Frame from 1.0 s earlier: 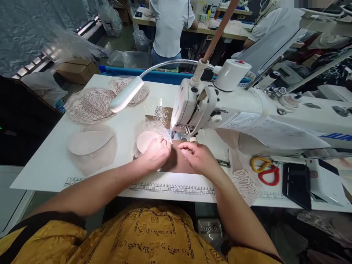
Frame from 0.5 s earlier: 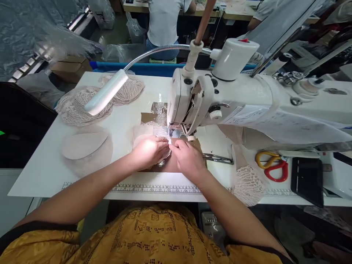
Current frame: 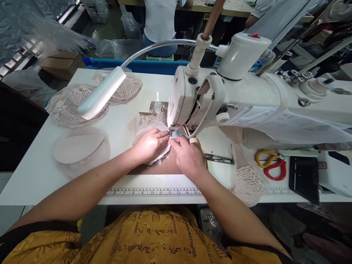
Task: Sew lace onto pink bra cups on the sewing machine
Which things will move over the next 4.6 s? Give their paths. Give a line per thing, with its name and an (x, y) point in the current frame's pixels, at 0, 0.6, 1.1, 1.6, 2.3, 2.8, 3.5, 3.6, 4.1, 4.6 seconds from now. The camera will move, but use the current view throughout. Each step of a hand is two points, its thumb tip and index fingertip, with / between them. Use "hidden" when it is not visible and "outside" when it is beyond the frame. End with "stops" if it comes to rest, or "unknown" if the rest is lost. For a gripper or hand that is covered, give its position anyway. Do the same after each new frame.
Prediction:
pink bra cup with lace: (152, 139) (150, 137) (148, 163) (153, 166) (152, 159) (148, 157) stops
left hand: (169, 141)/(171, 139) (164, 138)/(168, 130) (159, 170)/(165, 167) (166, 153)/(170, 144) (161, 150)/(170, 137) (163, 154)/(161, 157) (158, 152)/(155, 155) (158, 151)/(155, 155) (162, 162)/(171, 160) (161, 161)/(170, 159)
right hand: (178, 148)/(170, 139) (180, 150)/(170, 142) (179, 149)/(170, 147) (178, 150)/(170, 145) (179, 147)/(171, 142) (184, 147)/(175, 144) (179, 160)/(171, 159) (181, 162)/(174, 160) (182, 169)/(172, 163) (182, 168)/(173, 162)

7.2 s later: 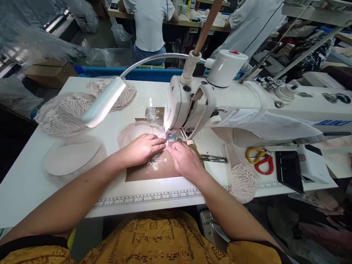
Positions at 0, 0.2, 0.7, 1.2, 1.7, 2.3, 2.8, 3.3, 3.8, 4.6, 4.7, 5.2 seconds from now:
pink bra cup with lace: (142, 138) (142, 135) (141, 132) (147, 158) (150, 161) (149, 159) (147, 156) (147, 157) (148, 153) (148, 142) stops
left hand: (157, 150)/(167, 147) (157, 144)/(167, 142) (157, 140)/(166, 137) (156, 146)/(158, 142) (158, 150)/(166, 143) (154, 148)/(157, 146) (155, 150)/(158, 150) (160, 156)/(166, 149) (161, 153)/(167, 145) (162, 148)/(167, 143) (161, 148)/(167, 143) (161, 154)/(166, 145)
right hand: (174, 152)/(166, 148) (174, 150)/(165, 143) (174, 149)/(165, 143) (174, 149)/(166, 144) (174, 149)/(166, 147) (177, 149)/(168, 145) (178, 149)/(170, 145) (174, 151)/(165, 147) (173, 149)/(166, 144) (174, 151)/(167, 148) (174, 150)/(167, 147) (175, 148)/(168, 141)

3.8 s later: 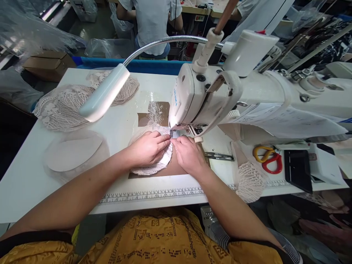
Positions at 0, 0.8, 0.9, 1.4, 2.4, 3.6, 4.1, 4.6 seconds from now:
pink bra cup with lace: (151, 150) (151, 138) (151, 138) (150, 136) (148, 134) (146, 132) (143, 131) (136, 125)
left hand: (165, 149)/(171, 141) (166, 144)/(171, 140) (165, 144)/(171, 139) (165, 151)/(170, 142) (167, 151)/(171, 142) (167, 149)/(170, 148) (165, 143)/(169, 138) (156, 131)/(161, 125)

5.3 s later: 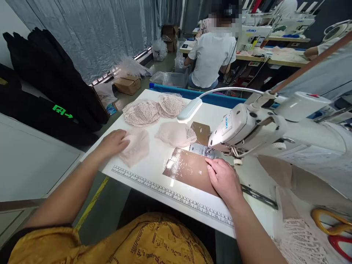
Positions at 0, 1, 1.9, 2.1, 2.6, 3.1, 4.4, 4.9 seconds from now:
pink bra cup with lace: (133, 145) (186, 172) (187, 163) (186, 159) (185, 159) (184, 156) (188, 154) (188, 150)
left hand: (132, 141)/(124, 143) (202, 166)/(204, 162) (196, 160)/(205, 154) (197, 160)/(203, 159) (202, 164)/(202, 163) (202, 160)/(204, 158) (203, 159)/(208, 158) (200, 157)/(206, 151)
right hand: (210, 165)/(205, 159) (206, 168)/(204, 165) (212, 165)/(206, 161) (218, 166)/(208, 161) (213, 166)/(204, 162) (215, 166)/(206, 159) (213, 166)/(205, 161) (212, 164)/(205, 156)

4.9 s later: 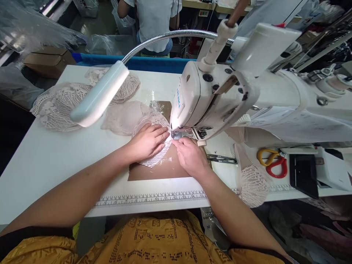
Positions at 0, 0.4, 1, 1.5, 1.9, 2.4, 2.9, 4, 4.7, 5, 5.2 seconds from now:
left hand: (165, 145)/(171, 134) (166, 154)/(172, 142) (163, 148)/(169, 147) (166, 146)/(161, 147) (164, 146)/(163, 147) (166, 151)/(173, 145) (166, 152)/(174, 144) (168, 157)/(172, 146) (167, 151)/(163, 150) stops
right hand: (180, 147)/(171, 140) (180, 148)/(171, 142) (181, 149)/(171, 144) (181, 152)/(169, 150) (180, 152)/(170, 150) (180, 151)/(171, 148) (179, 151)/(170, 148) (183, 153)/(172, 152) (177, 157)/(170, 158) stops

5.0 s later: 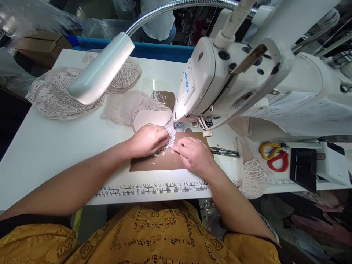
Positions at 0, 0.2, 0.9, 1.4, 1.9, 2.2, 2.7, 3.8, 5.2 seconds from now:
pink bra cup with lace: (153, 126) (153, 126) (153, 126) (153, 126) (153, 123) (153, 121) (152, 117) (153, 135) (151, 128)
left hand: (170, 141)/(164, 142) (170, 143)/(167, 143) (168, 151)/(171, 148) (169, 146)/(173, 142) (171, 141)/(174, 134) (170, 139)/(174, 133) (169, 134)/(174, 128) (169, 145)/(173, 139) (164, 134)/(152, 140)
right hand: (179, 149)/(172, 150) (179, 149)/(172, 149) (182, 149)/(173, 149) (181, 148)/(173, 148) (181, 146)/(174, 146) (184, 144)/(175, 138) (185, 141)/(174, 134) (186, 142)/(175, 135) (176, 143)/(171, 136)

